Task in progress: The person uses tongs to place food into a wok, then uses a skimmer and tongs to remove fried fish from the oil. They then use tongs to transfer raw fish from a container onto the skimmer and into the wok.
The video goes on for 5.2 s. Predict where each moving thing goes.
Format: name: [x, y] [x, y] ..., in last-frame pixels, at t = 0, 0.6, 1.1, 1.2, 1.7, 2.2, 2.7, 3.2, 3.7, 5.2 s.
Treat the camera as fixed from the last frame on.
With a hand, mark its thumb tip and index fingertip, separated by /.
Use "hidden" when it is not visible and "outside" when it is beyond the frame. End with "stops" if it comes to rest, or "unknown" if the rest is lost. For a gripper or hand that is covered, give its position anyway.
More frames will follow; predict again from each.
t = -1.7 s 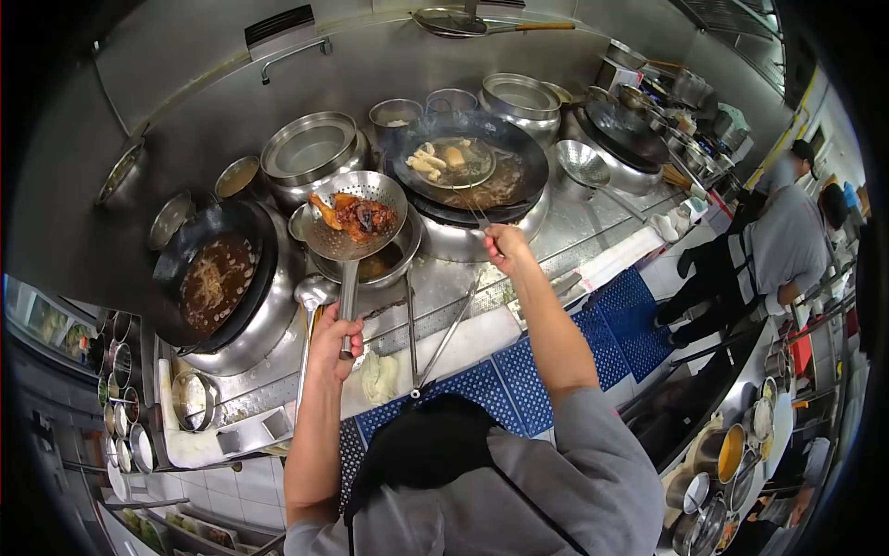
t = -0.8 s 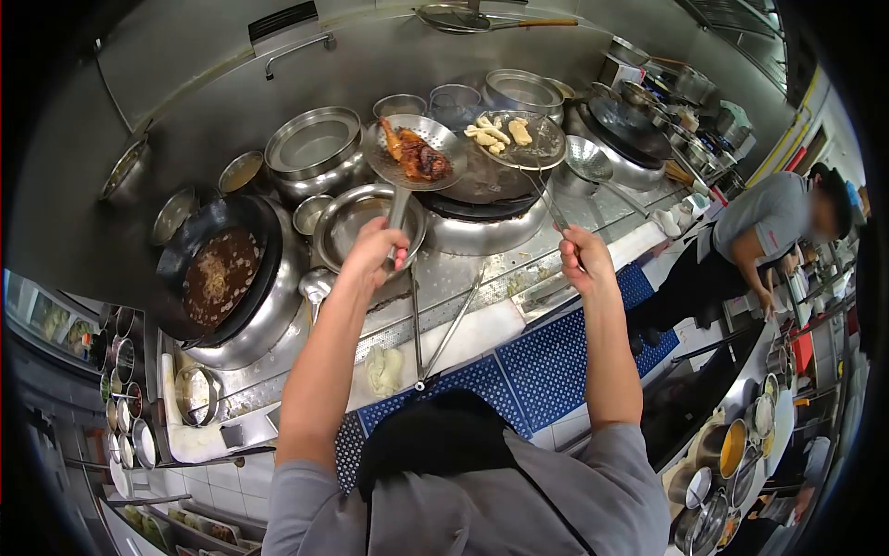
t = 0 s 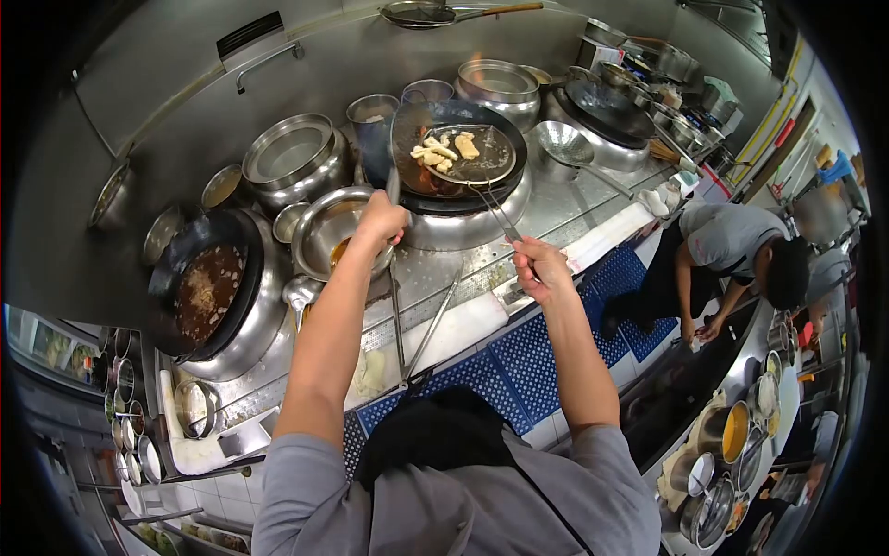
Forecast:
perforated steel skimmer: [396, 139] [331, 145] [329, 195] [328, 199] [319, 218] [310, 218] [313, 228] [320, 228] [359, 214] [302, 245]
wire mesh strainer: [467, 153] [438, 125] [399, 102] [419, 106] [468, 143] [448, 137] [428, 130] [440, 126] [442, 159] [442, 159]
reddish-brown fried meat: [413, 172] [380, 183] [339, 198] [339, 198] [339, 198] [339, 198] hidden hidden hidden hidden
pale fried food pieces: [443, 150] [404, 134] [329, 203] [328, 209] [318, 227] [310, 227] [312, 238] [320, 237] [361, 225] [301, 252]
left hand: [402, 217]/[397, 209] [354, 244]/[338, 221] [345, 279]/[338, 273] [341, 288]/[334, 278] [324, 322]/[321, 304] [318, 325]/[316, 306] [319, 332]/[318, 311] [319, 336]/[317, 318] [329, 324]/[333, 309] [278, 362]/[269, 332]
right hand: [516, 243]/[516, 243] [498, 247]/[492, 238] [477, 241]/[475, 218] [486, 231]/[482, 210] [514, 208]/[509, 201] [470, 243]/[471, 233] [450, 238]/[448, 226] [467, 219]/[468, 204] [510, 322]/[515, 329] [309, 299]/[305, 306]

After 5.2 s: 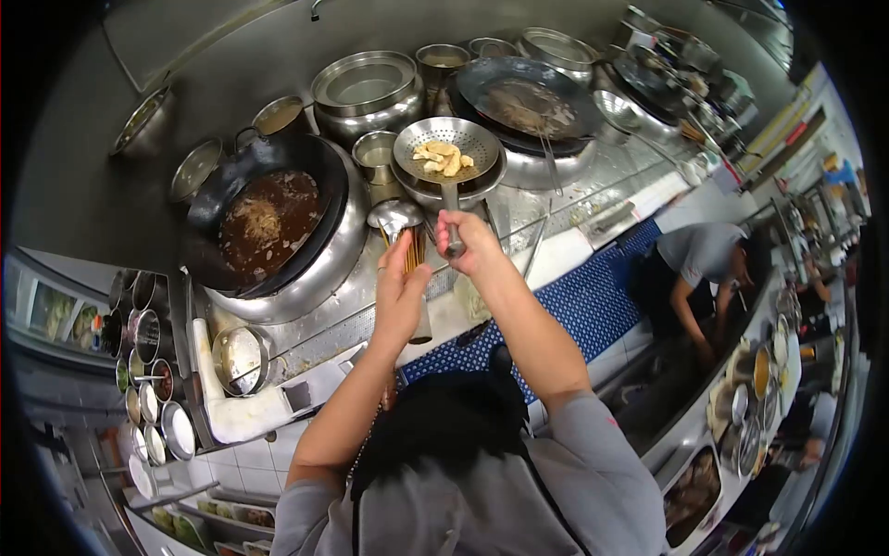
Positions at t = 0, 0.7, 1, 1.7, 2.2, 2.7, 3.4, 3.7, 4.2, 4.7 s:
perforated steel skimmer: [446, 152] [562, 259] [696, 377] [796, 422] [788, 445] [571, 323] [189, 352] [223, 362] [227, 361] [216, 369]
wire mesh strainer: [525, 106] [525, 106] [525, 106] [525, 106] [525, 106] [525, 106] [525, 106] [525, 106] [528, 106] [363, 60]
pale fried food pieces: [443, 158] [550, 271] [687, 381] [784, 421] hidden hidden hidden hidden hidden hidden
left hand: [425, 268]/[409, 237] [409, 285]/[419, 265] [529, 336]/[538, 323] [589, 346]/[595, 338] [550, 377]/[562, 370] [398, 446]/[419, 430] [231, 446]/[230, 441] [247, 447]/[248, 443] [240, 459]/[246, 458] [249, 462]/[250, 447]
right hand: [446, 208]/[440, 216] [580, 404]/[561, 388] [655, 485]/[649, 470] [766, 431]/[763, 434] [759, 461]/[756, 462] [516, 502]/[528, 460] [392, 379]/[394, 376] [504, 264]/[514, 264] [552, 165]/[559, 160] [429, 214]/[432, 200]

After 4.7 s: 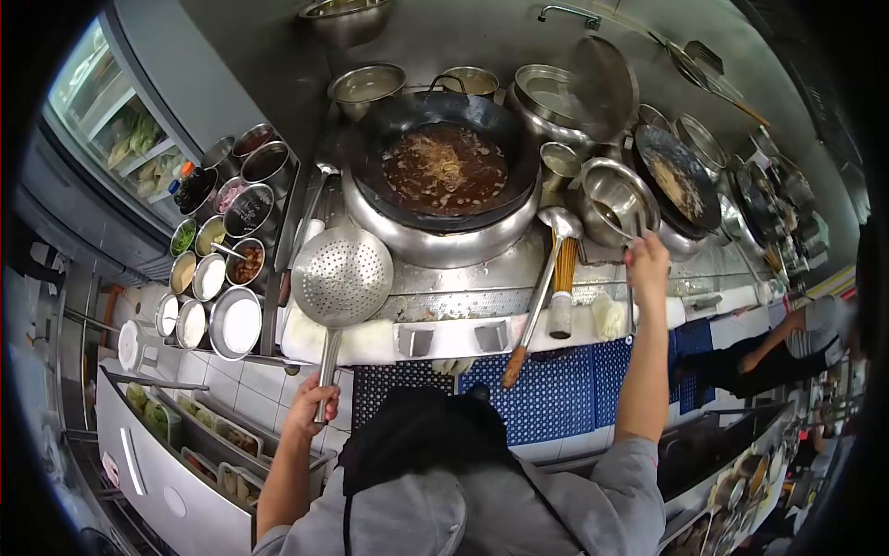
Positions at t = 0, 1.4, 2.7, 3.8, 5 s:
perforated steel skimmer: [342, 277] [272, 223] [320, 263] [329, 281] [301, 294]
wire mesh strainer: [603, 88] [407, 140] [453, 160] stops
fried whole fish: [435, 163] [387, 170] [362, 241] [365, 267] [361, 267]
steel ladle with wooden handle: [560, 222] [560, 222] [560, 222] [424, 177] [417, 221]
left hand: [331, 389]/[334, 373] [294, 321]/[292, 315] [310, 365]/[315, 351] [329, 382]/[325, 374] [279, 395]/[281, 388]
right hand: [635, 236]/[635, 227] [458, 289]/[463, 259] [489, 265]/[499, 256] [430, 395]/[438, 378] [377, 412]/[386, 394]

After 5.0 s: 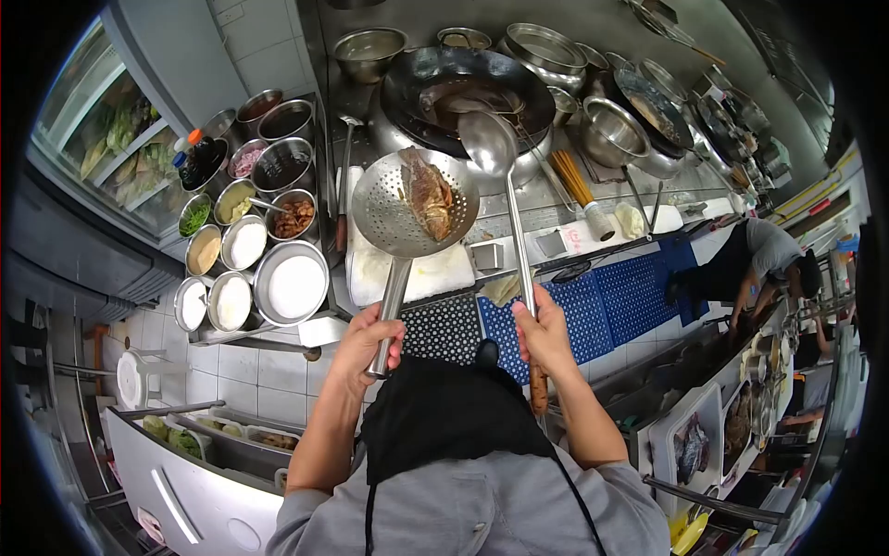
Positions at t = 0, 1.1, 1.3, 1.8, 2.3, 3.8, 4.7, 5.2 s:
perforated steel skimmer: [415, 203] [434, 206] [470, 203] [663, 266] [693, 284] [492, 100] [717, 272] [730, 336]
fried whole fish: [428, 195] [431, 208] [534, 173] [772, 351] hidden hidden hidden hidden
steel ladle with wooden handle: [488, 142] [447, 192] [532, 160] [776, 358] [771, 448] [582, 164] stops
long metal tongs: [646, 200] [646, 200] [646, 200] [646, 200] [646, 200] [649, 198] [737, 402] [696, 463]
left hand: [401, 323]/[397, 317] [410, 320]/[410, 314] [416, 333]/[422, 315] [577, 332]/[577, 314] [647, 324]/[639, 313] [483, 244]/[452, 222] [671, 281]/[665, 279] [689, 342]/[686, 339]
right hand: [514, 305]/[512, 289] [534, 317]/[499, 323] [590, 348]/[559, 341] [718, 422]/[723, 404] [711, 456]/[712, 462] [654, 211]/[654, 213] [731, 419]/[743, 427] [698, 484]/[703, 492]

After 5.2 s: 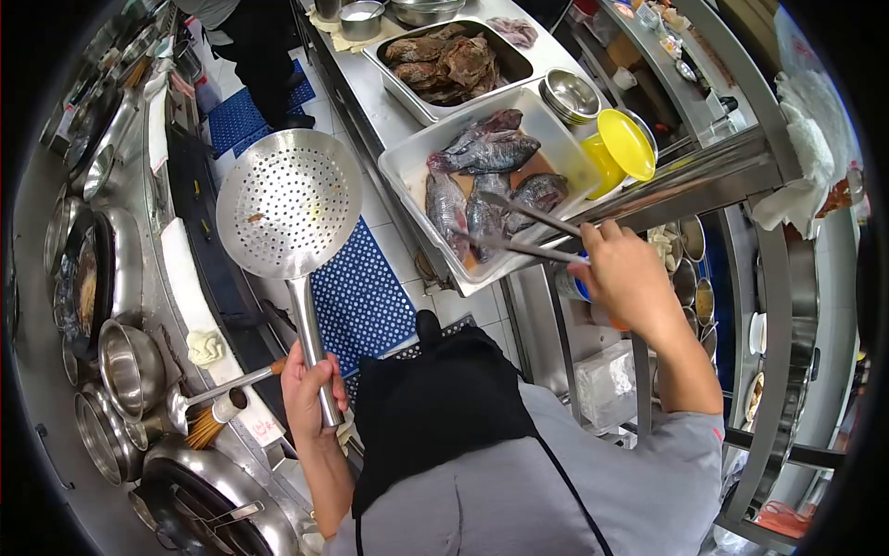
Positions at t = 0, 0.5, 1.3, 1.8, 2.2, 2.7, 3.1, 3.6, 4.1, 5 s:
perforated steel skimmer: [289, 203] [293, 188] [291, 184] [296, 189] [311, 182] [316, 172] [299, 183] [275, 208] [246, 239] [248, 235]
long metal tongs: [531, 234] [492, 233] [488, 239] [486, 215] [507, 213] [541, 186] [393, 207] [537, 171] [539, 156] [523, 154]
raw whole fish: [446, 208] [446, 208] [446, 208] [465, 188] [481, 181] [492, 121] [315, 172] [287, 204] [264, 231] [271, 226]
left hand: [326, 361]/[320, 338] [315, 345]/[314, 328] [298, 340]/[299, 320] [302, 343]/[303, 323] [310, 340]/[311, 313] [314, 334]/[317, 300] [310, 348]/[311, 310] [288, 364]/[289, 335] [276, 380]/[277, 364] [280, 377]/[281, 353]
right hand: [578, 266]/[593, 242] [545, 265]/[548, 236] [539, 265]/[542, 253] [515, 247]/[527, 238] [550, 246]/[562, 242] [599, 252]/[613, 230] [447, 249]/[449, 196] [563, 197]/[574, 188] [559, 183]/[572, 175] [559, 176]/[564, 172]

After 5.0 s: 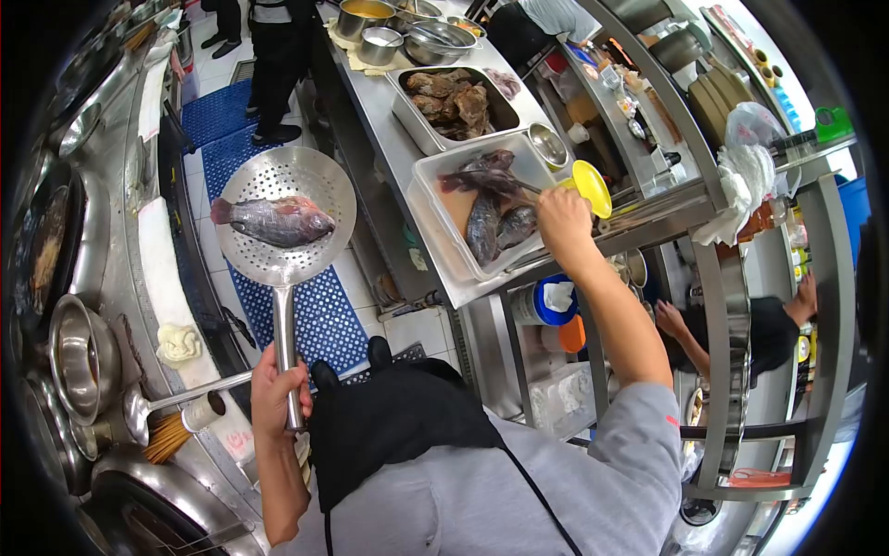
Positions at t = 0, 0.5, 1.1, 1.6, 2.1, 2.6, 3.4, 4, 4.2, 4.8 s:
perforated steel skimmer: [285, 215] [312, 199] [344, 193] [304, 222] [271, 220] [278, 231] [335, 222] [342, 226] [354, 233] [348, 240]
long metal tongs: [525, 189] [532, 203] [536, 162] [407, 178] [514, 156] [502, 173] [509, 184] [523, 184] [518, 193] [534, 186]
raw whole fish: [278, 221] [304, 204] [337, 197] [297, 237] [264, 235] [274, 246] [329, 236] [334, 239] [345, 244] [341, 251]
raw whole fish: [489, 181] [478, 174] [449, 145] [303, 198] [271, 196] [277, 208] [339, 201] [344, 206] [356, 213] [351, 220]
raw whole fish: [492, 161] [492, 161] [492, 161] [492, 161] [492, 161] [485, 186] [474, 184] [498, 186] [482, 187] [497, 199]
left hand: [300, 368]/[297, 345] [318, 352]/[313, 322] [348, 345]/[342, 312] [326, 376]/[316, 342] [298, 372]/[296, 350] [309, 379]/[302, 350] [339, 372]/[337, 343] [346, 377]/[343, 345] [355, 381]/[352, 349] [349, 381]/[348, 354]
right hand: [553, 208]/[555, 206] [580, 232]/[583, 228] [609, 202]/[619, 186] [466, 186]/[486, 168] [556, 155]/[558, 152] [539, 157]/[542, 159] [542, 197]/[552, 188] [553, 190]/[567, 178] [549, 203]/[561, 190] [580, 189]/[597, 177]

